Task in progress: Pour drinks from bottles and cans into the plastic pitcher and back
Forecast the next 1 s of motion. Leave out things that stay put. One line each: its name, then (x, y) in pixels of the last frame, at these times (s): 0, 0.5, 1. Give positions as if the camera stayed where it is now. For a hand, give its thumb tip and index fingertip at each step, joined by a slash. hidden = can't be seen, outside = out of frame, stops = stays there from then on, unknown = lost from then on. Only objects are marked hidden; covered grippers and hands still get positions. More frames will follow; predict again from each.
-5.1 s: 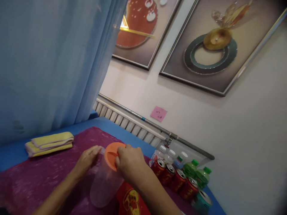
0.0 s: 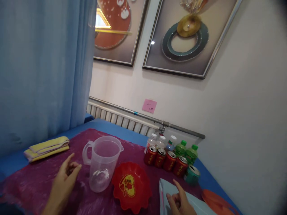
left hand: (82, 164)/(73, 154) (84, 174)/(83, 167) (88, 181)/(87, 169)
right hand: (170, 192)/(172, 180) (166, 203)/(164, 197) (166, 203)/(163, 198)

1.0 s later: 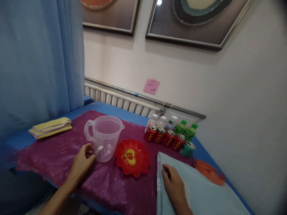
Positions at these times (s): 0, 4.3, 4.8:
right hand: (164, 169)/(161, 166) (145, 132)/(151, 129) (146, 133)/(151, 130)

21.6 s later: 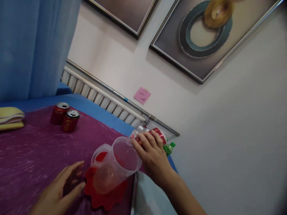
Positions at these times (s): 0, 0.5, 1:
red drink can: (153, 137) (159, 143) (161, 145)
right hand: (139, 148)/(132, 139) (155, 148)/(159, 131) (161, 149)/(167, 129)

